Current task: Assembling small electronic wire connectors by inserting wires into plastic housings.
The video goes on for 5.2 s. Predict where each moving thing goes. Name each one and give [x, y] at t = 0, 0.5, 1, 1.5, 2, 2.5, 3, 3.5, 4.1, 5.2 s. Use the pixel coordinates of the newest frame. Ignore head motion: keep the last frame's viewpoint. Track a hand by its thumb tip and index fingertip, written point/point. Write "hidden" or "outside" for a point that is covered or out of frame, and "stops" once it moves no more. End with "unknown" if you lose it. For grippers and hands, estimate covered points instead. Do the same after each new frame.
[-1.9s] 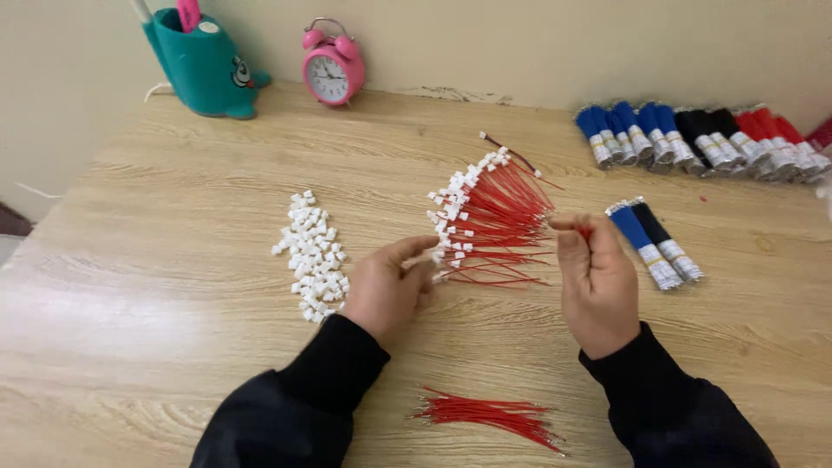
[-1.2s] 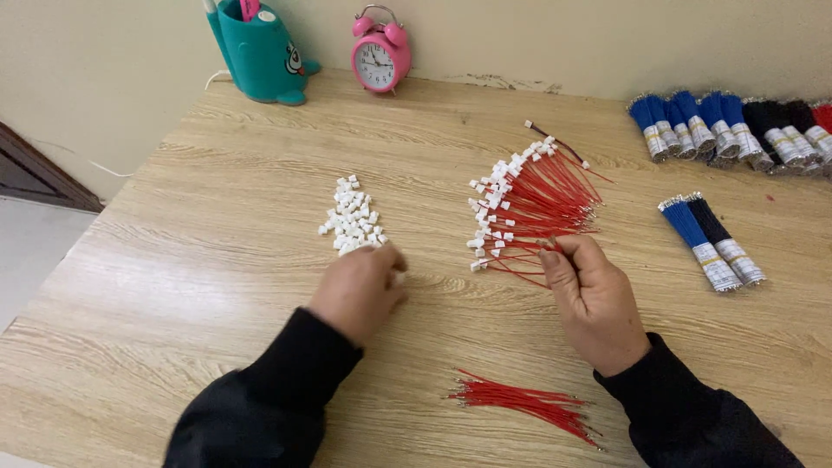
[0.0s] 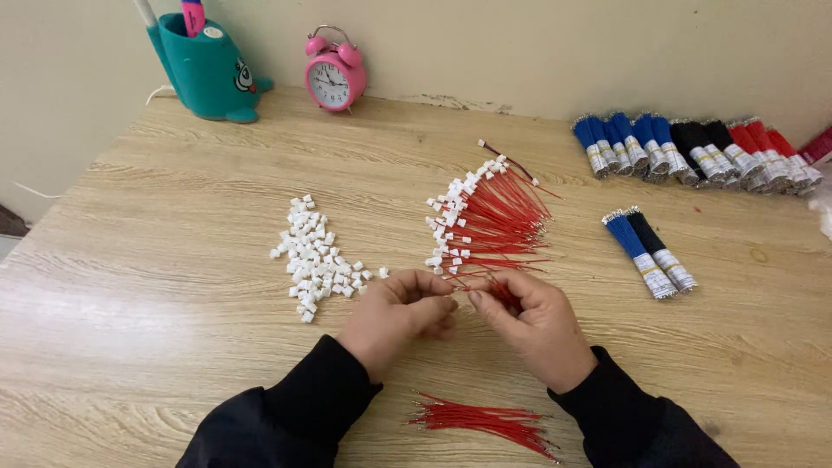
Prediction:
small bunch of red wires: [502, 291] [499, 293] [499, 288] [497, 289] [498, 288] [493, 291] [487, 293] [560, 249] [504, 268] [513, 291]
white plastic connector housing: [430, 296] [459, 299] [458, 299] [446, 293] [446, 293] [448, 294] [453, 294] [442, 292] [442, 292] hidden
left hand: [451, 302]/[446, 294] [451, 297]/[455, 290] [444, 296]/[444, 284] [443, 296]/[450, 279] [442, 297]/[447, 277] [445, 297]/[448, 277] [448, 300]/[449, 283] [434, 284]/[439, 254] [385, 286]/[386, 267] [453, 293]/[464, 278]
right hand: [473, 298]/[468, 294] [470, 299]/[460, 284] [471, 300]/[465, 289] [473, 298]/[470, 293] [473, 297]/[473, 296] [468, 294]/[474, 296] [467, 300]/[475, 307] [553, 252]/[533, 249] [500, 272]/[490, 277] [479, 292]/[475, 284]

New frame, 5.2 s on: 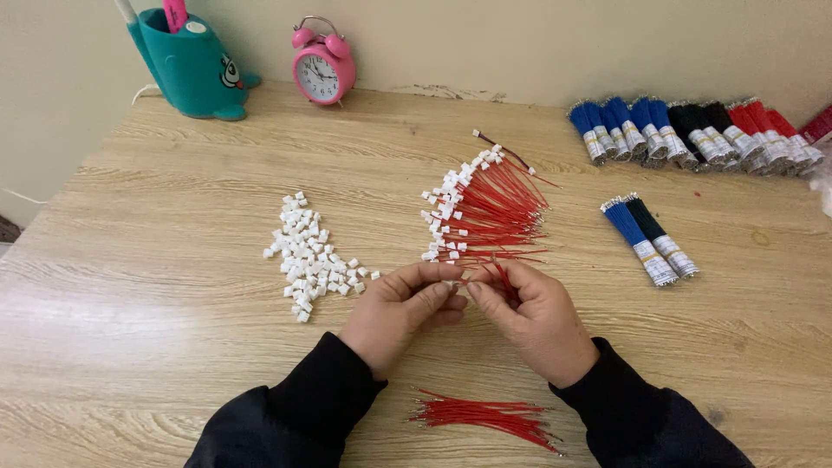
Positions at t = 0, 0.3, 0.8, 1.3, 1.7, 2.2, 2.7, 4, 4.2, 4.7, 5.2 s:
small bunch of red wires: [507, 285] [507, 285] [497, 279] [490, 283] [486, 283] [494, 270] [502, 256] [498, 280] [498, 282] [494, 283] [482, 287]
white plastic connector housing: [376, 274] [376, 274] [376, 274] [376, 274] [376, 274] [376, 274] [373, 276] [433, 282] [443, 283] [449, 286] [453, 288]
left hand: [447, 288]/[458, 273] [448, 289]/[455, 276] [449, 293]/[457, 279] [448, 292]/[456, 275] [454, 290]/[463, 275] [449, 282]/[459, 270] [367, 280]/[369, 264] [447, 284]/[452, 277] [438, 281]/[451, 270] [443, 285]/[452, 271] [447, 287]/[455, 279]
right hand: [472, 286]/[468, 278] [470, 285]/[468, 278] [474, 287]/[472, 284] [473, 289]/[476, 287] [470, 292]/[470, 288] [512, 255]/[497, 249] [503, 262]/[494, 262] [468, 282]/[463, 281] [470, 288]/[466, 286] stops

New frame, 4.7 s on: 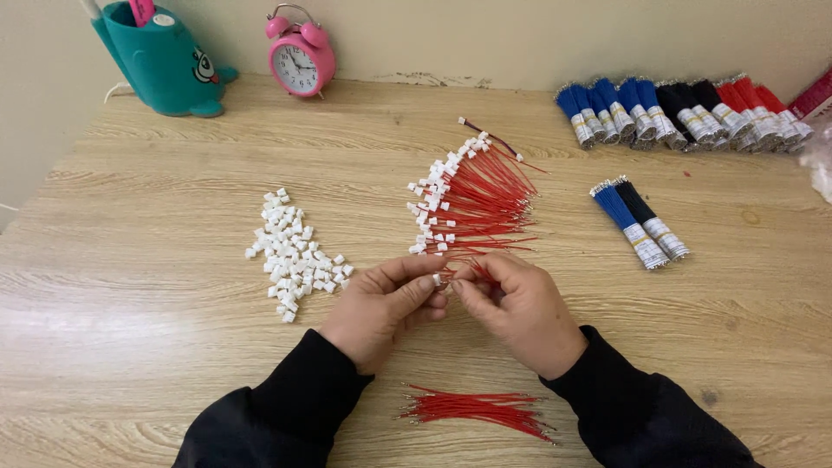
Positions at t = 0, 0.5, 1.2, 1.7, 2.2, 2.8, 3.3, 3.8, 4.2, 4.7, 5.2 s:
small bunch of red wires: [482, 274] [470, 280] [475, 249] [475, 254] [458, 274] [467, 274] [480, 275] [482, 277] [477, 277] [469, 277] [472, 282]
white plastic connector housing: hidden hidden [339, 281] hidden hidden hidden [434, 278] [432, 279] [435, 278] [437, 279] [445, 282]
left hand: [431, 279]/[441, 264] [435, 280]/[443, 272] [350, 294]/[347, 278] [377, 277]/[375, 272] [438, 286]/[442, 274] [440, 282]/[441, 274] [442, 285]/[442, 267] [431, 283]/[438, 267] [434, 281]/[440, 266] [431, 281]/[438, 267] [441, 288]/[443, 276]
right hand: [456, 286]/[457, 283] [454, 286]/[457, 280] [480, 249]/[466, 246] [477, 260]/[469, 259] [454, 284]/[448, 278] [454, 282]/[449, 281] [456, 281]/[453, 272] [456, 284]/[456, 278] [458, 283]/[458, 279] [455, 285]/[460, 282] [456, 287]/[453, 290]

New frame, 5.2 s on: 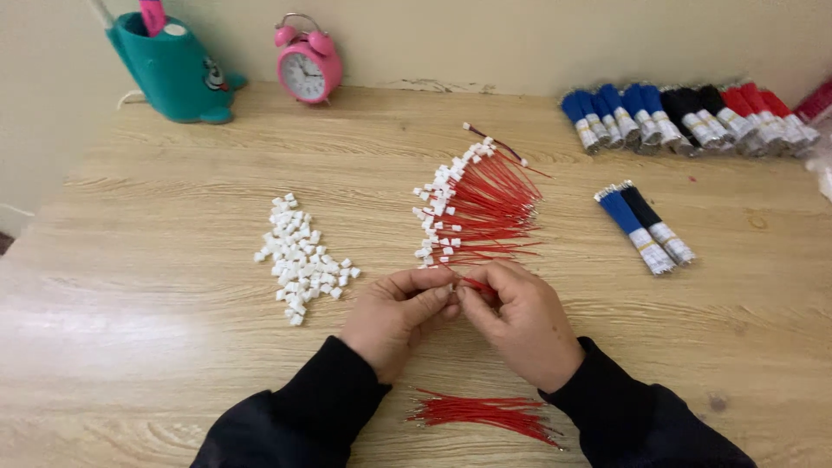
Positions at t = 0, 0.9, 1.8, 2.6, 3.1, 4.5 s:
small bunch of red wires: [478, 286] [490, 248] [459, 281] [481, 273] stops
white plastic connector housing: [451, 286] [433, 289] hidden hidden hidden hidden
left hand: [447, 292]/[449, 280] [361, 279]/[358, 270] [446, 285]/[446, 276] [437, 274]/[447, 275] [435, 283]/[443, 265] [441, 291]/[441, 273]
right hand: [462, 291]/[459, 294] [491, 250]/[481, 245] [457, 286]/[451, 291] [466, 283]/[460, 276] [465, 282]/[456, 280] [464, 290]/[462, 286]

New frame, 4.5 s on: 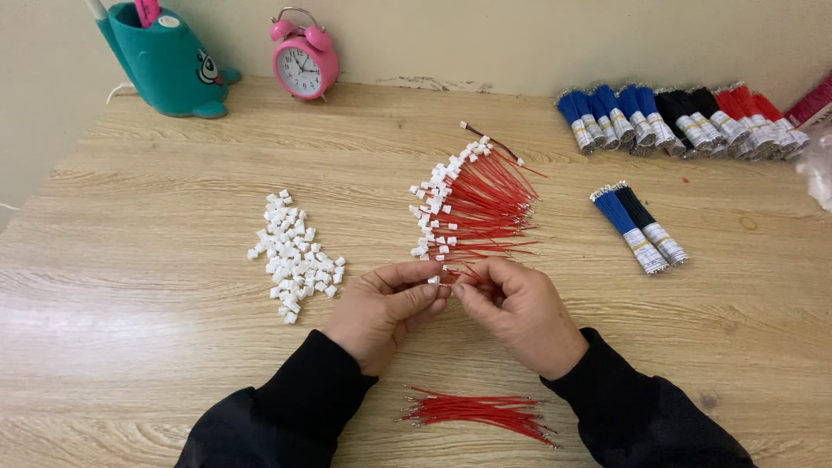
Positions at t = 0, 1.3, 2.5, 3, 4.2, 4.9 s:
left hand: [435, 290]/[436, 271] [343, 260]/[333, 247] [444, 282]/[447, 280] [423, 264]/[433, 269] [436, 276]/[448, 275] [428, 277]/[439, 264]
right hand: [459, 289]/[457, 285] [473, 262]/[460, 253] [457, 288]/[452, 280] [461, 276]/[455, 271] [467, 288]/[464, 286] [464, 284]/[465, 282]

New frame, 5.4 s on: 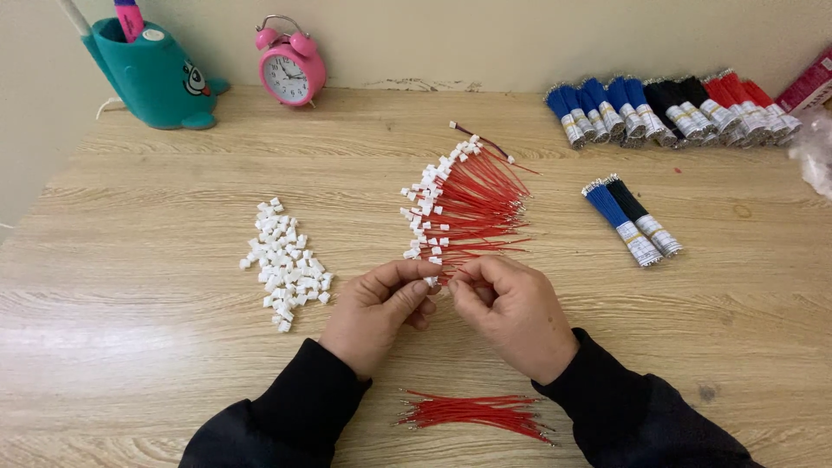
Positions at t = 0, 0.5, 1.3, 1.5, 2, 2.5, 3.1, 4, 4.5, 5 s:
small bunch of red wires: [460, 273] [459, 277] [458, 264] [462, 252] [467, 255] [441, 290] [443, 286] [445, 290] [441, 286] hidden
white plastic connector housing: hidden hidden hidden [319, 281] [368, 278] [420, 276] [422, 280] [431, 283] [436, 282] hidden
left hand: [425, 283]/[436, 269] [427, 287]/[436, 273] [349, 259]/[358, 236] [323, 289]/[322, 272] [333, 295]/[327, 291] [408, 278]/[421, 266] [414, 275]/[420, 275] [420, 283]/[425, 277] [432, 286]/[433, 286] [367, 269]/[366, 249]
right hand: [455, 287]/[457, 287] [456, 286]/[459, 289] [463, 270]/[455, 265] [470, 257]/[458, 252] [472, 263]/[464, 258] [442, 300]/[437, 289] [447, 292]/[441, 287] [452, 294]/[448, 297] [446, 295]/[439, 295] [439, 351]/[437, 326]

